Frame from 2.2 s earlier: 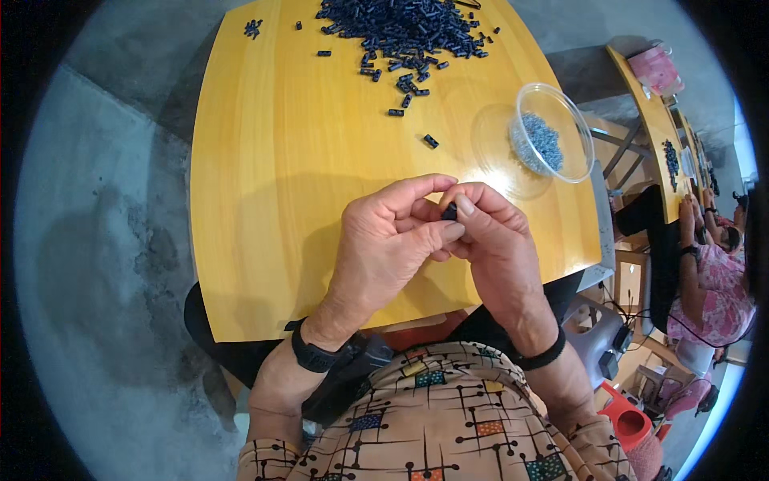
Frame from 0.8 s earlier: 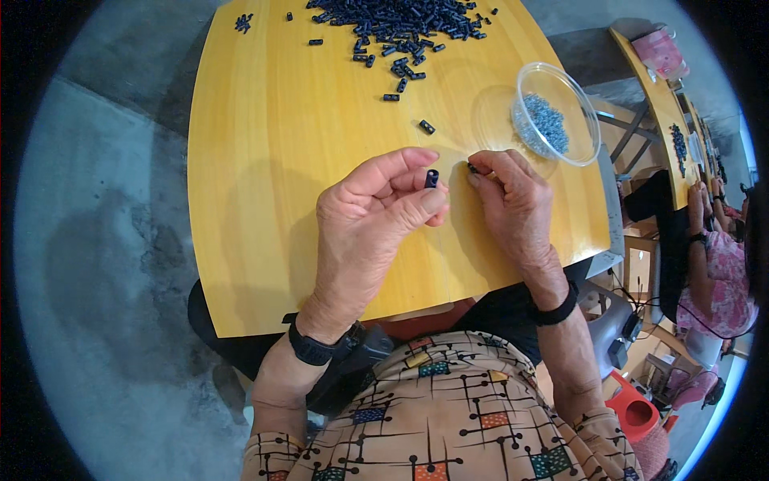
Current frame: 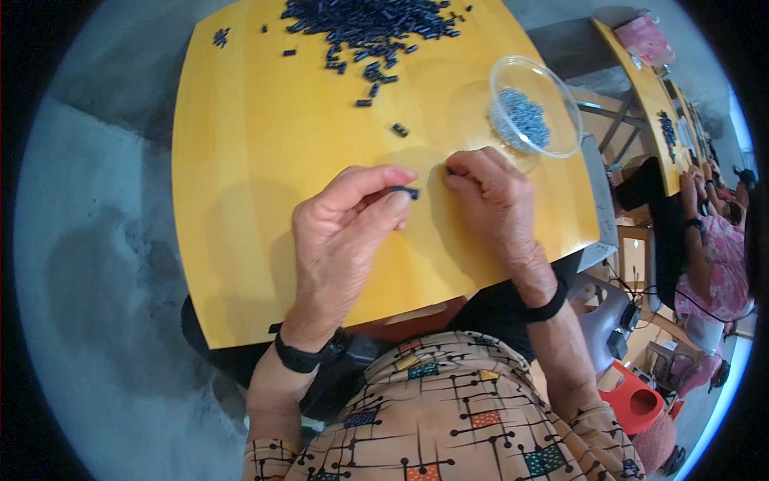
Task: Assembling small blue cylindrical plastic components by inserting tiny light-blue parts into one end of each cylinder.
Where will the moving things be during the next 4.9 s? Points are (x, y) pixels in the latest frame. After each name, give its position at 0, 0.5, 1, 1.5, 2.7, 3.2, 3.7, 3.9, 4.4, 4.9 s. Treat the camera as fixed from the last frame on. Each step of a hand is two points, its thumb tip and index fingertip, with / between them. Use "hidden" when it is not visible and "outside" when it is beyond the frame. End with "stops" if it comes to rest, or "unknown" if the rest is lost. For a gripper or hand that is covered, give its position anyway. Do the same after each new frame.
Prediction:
dark blue cylindrical housing: (406, 191) (399, 196) (393, 196) (391, 193) (401, 197) (407, 207) (421, 217) (416, 212) (422, 217) (429, 220)
tiny light-blue spring: hidden hidden hidden (513, 103) (422, 207) (429, 212) (441, 204) (446, 201) (440, 225) (434, 224)
left hand: (402, 198)/(406, 181) (390, 196)/(400, 181) (386, 197)/(401, 179) (384, 194)/(399, 176) (397, 200)/(405, 178) (413, 220)/(405, 191) (421, 223)/(418, 202) (416, 220)/(416, 201) (411, 214)/(421, 199) (422, 220)/(424, 208)
right hand: (459, 178)/(461, 170) (552, 127)/(548, 120) (517, 111)/(509, 112) (523, 103)/(517, 101) (432, 212)/(432, 199) (438, 215)/(434, 204) (444, 207)/(438, 198) (455, 196)/(444, 191) (453, 210)/(437, 197) (451, 205)/(439, 196)

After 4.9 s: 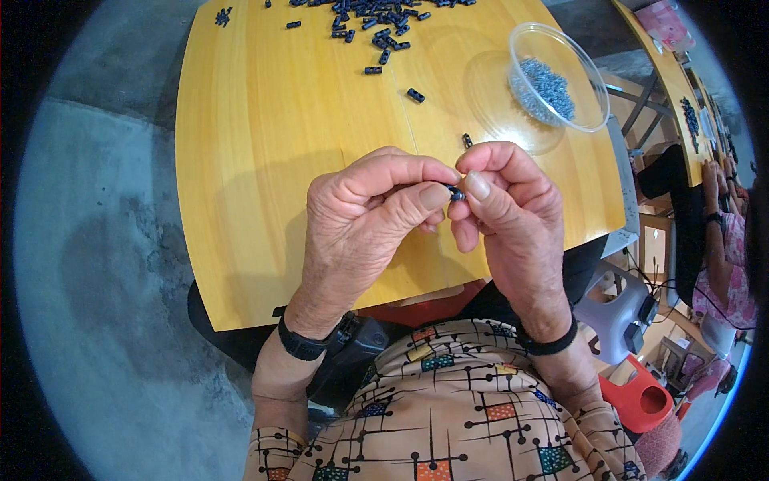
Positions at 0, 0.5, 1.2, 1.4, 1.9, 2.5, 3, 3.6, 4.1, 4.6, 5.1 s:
dark blue cylindrical housing: (452, 191) (454, 196) (456, 203) (462, 199) (427, 168) (430, 168) (439, 176) (443, 178) (447, 183) (448, 184) (451, 188)
small dark plastic plunger: (466, 141) (466, 141) (466, 141) (466, 141) (466, 141) (480, 148) (473, 186) stops
left hand: (443, 190)/(446, 178) (449, 202)/(448, 184) (449, 205)/(452, 187) (451, 203)/(456, 183) (411, 164)/(424, 151) (416, 164)/(430, 150) (423, 170)/(436, 156) (426, 174)/(438, 159) (435, 182)/(441, 164) (438, 183)/(441, 166) (440, 188)/(441, 175)
right hand: (477, 174)/(463, 165) (473, 188)/(472, 166) (467, 185)/(444, 161) (480, 178)/(450, 152) (500, 152)/(503, 129) (489, 144)/(486, 135) (496, 164)/(470, 163) (490, 168)/(468, 162) (490, 165)/(471, 164) (485, 167)/(467, 171) (493, 167)/(467, 178)

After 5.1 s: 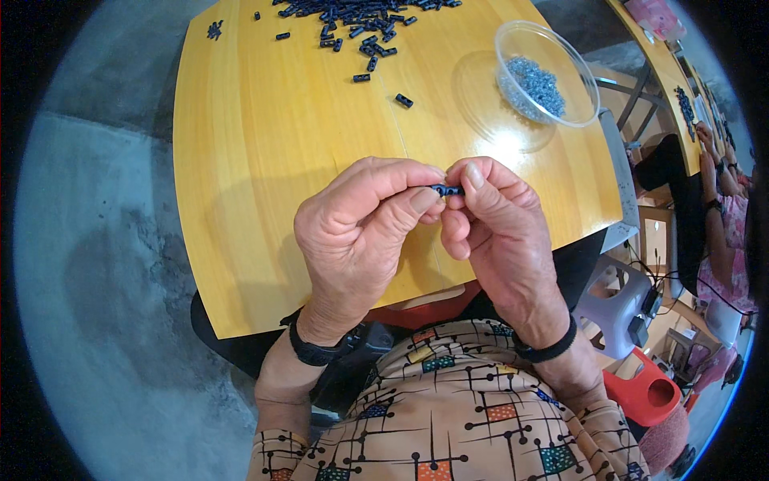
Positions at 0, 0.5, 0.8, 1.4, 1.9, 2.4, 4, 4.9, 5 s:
dark blue cylindrical housing: (439, 190) (447, 197) (444, 197) (447, 204) (452, 205) (436, 190) (434, 196) (434, 205) (435, 206)
small dark plastic plunger: (454, 190) (461, 197) (457, 203) (459, 209) (460, 209) (450, 197) (453, 205) (437, 216) (438, 214)
left hand: (427, 190)/(427, 177) (436, 198)/(432, 182) (432, 197)/(432, 183) (433, 200)/(438, 188) (437, 199)/(441, 190) (418, 182)/(426, 172) (427, 195)/(427, 176) (430, 187)/(412, 137) (431, 186)/(414, 138)
right hand: (480, 167)/(454, 179) (483, 172)/(456, 185) (483, 177)/(454, 192) (481, 182)/(454, 199) (477, 183)/(452, 199) (472, 180)/(446, 187) (460, 209)/(453, 196) (424, 231)/(428, 172) (425, 230)/(428, 174)

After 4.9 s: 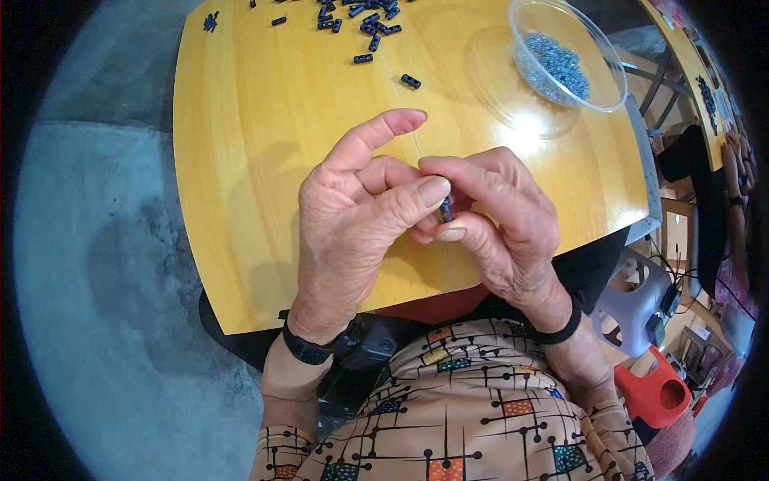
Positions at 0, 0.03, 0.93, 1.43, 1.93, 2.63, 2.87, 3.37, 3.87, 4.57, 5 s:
dark blue cylindrical housing: (445, 202) (446, 203) (448, 189) (455, 197) (453, 187) (445, 186) (447, 188) (460, 202) (479, 224) (474, 216) (464, 216)
small dark plastic plunger: (447, 216) (449, 215) (450, 210) (458, 216) (464, 214) (457, 211) (457, 212) (465, 230) (478, 249) hidden hidden
left hand: (439, 182)/(420, 124) (440, 181)/(422, 125) (438, 188)/(453, 208) (441, 191)/(460, 191) (443, 190)/(457, 204) (446, 194)/(453, 196) (447, 194)/(457, 201) (446, 203)/(465, 209) (462, 226)/(479, 215) (452, 216)/(468, 220) (443, 218)/(465, 216)
right hand: (434, 232)/(437, 164) (434, 230)/(438, 166) (440, 227)/(441, 162) (442, 242)/(438, 167) (462, 242)/(477, 153) (470, 217)/(458, 212) (467, 219)/(459, 212) (447, 286)/(441, 161) (449, 289)/(446, 204) (459, 259)/(440, 212) (456, 244)/(435, 204)

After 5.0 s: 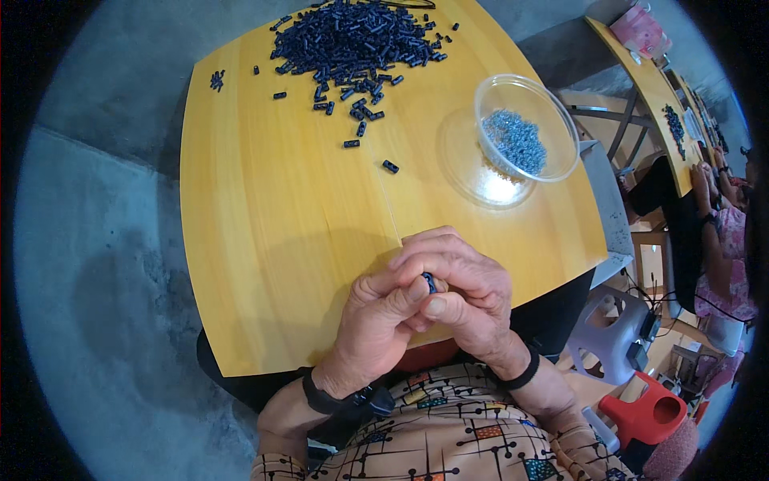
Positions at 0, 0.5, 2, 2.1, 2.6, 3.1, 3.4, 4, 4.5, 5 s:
bunch of dark blue cylinders: hidden hidden hidden hidden (371, 68) (375, 103) (381, 138) (393, 135) stops
left hand: (413, 284)/(431, 282) (406, 271)/(429, 271) (340, 205)/(355, 184) (341, 206)/(356, 184) (345, 207)/(363, 185) (342, 206)/(362, 184) (343, 203)/(359, 180) (356, 210)/(372, 189) (371, 216)/(394, 204) (375, 224)/(392, 215)
right hand: (422, 304)/(407, 274) (436, 297)/(433, 259) (390, 95)/(372, 72) (376, 86)/(358, 65) (361, 79)/(357, 60) (370, 117)/(368, 91) (388, 150)/(380, 116) (553, 92)/(544, 86) (512, 60)/(489, 63) (574, 96)/(556, 94)

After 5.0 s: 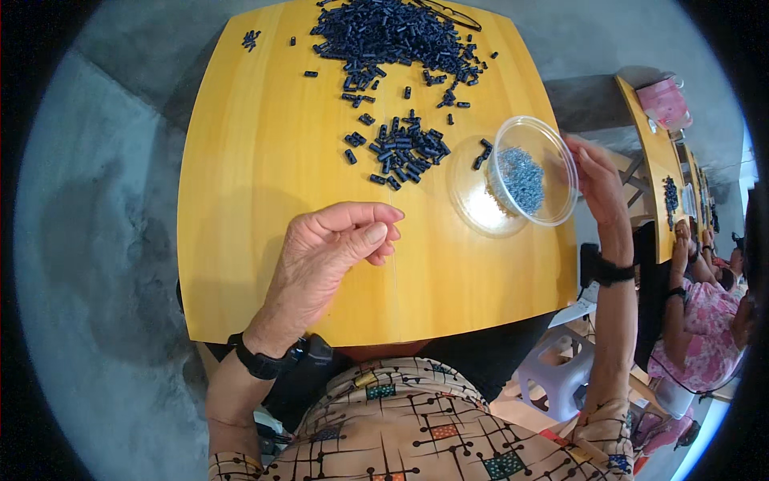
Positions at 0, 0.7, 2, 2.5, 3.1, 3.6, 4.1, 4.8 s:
dark blue plastic cylinder: hidden hidden (383, 148) (382, 162) (389, 212) (383, 221) (422, 230) (472, 243)
left hand: (378, 227)/(393, 221) (377, 200)/(381, 163) (379, 146)/(383, 128) (388, 176)/(387, 160) (390, 216)/(396, 192) (387, 232)/(387, 219) (405, 254)/(407, 241) (426, 211)/(429, 200)
right hand: (582, 150)/(566, 143) (499, 272)/(500, 253) (486, 267)/(484, 249) (487, 267)/(487, 250) (488, 265)/(486, 249) (491, 265)/(490, 249) (481, 289)/(486, 265) (472, 250)/(479, 243)

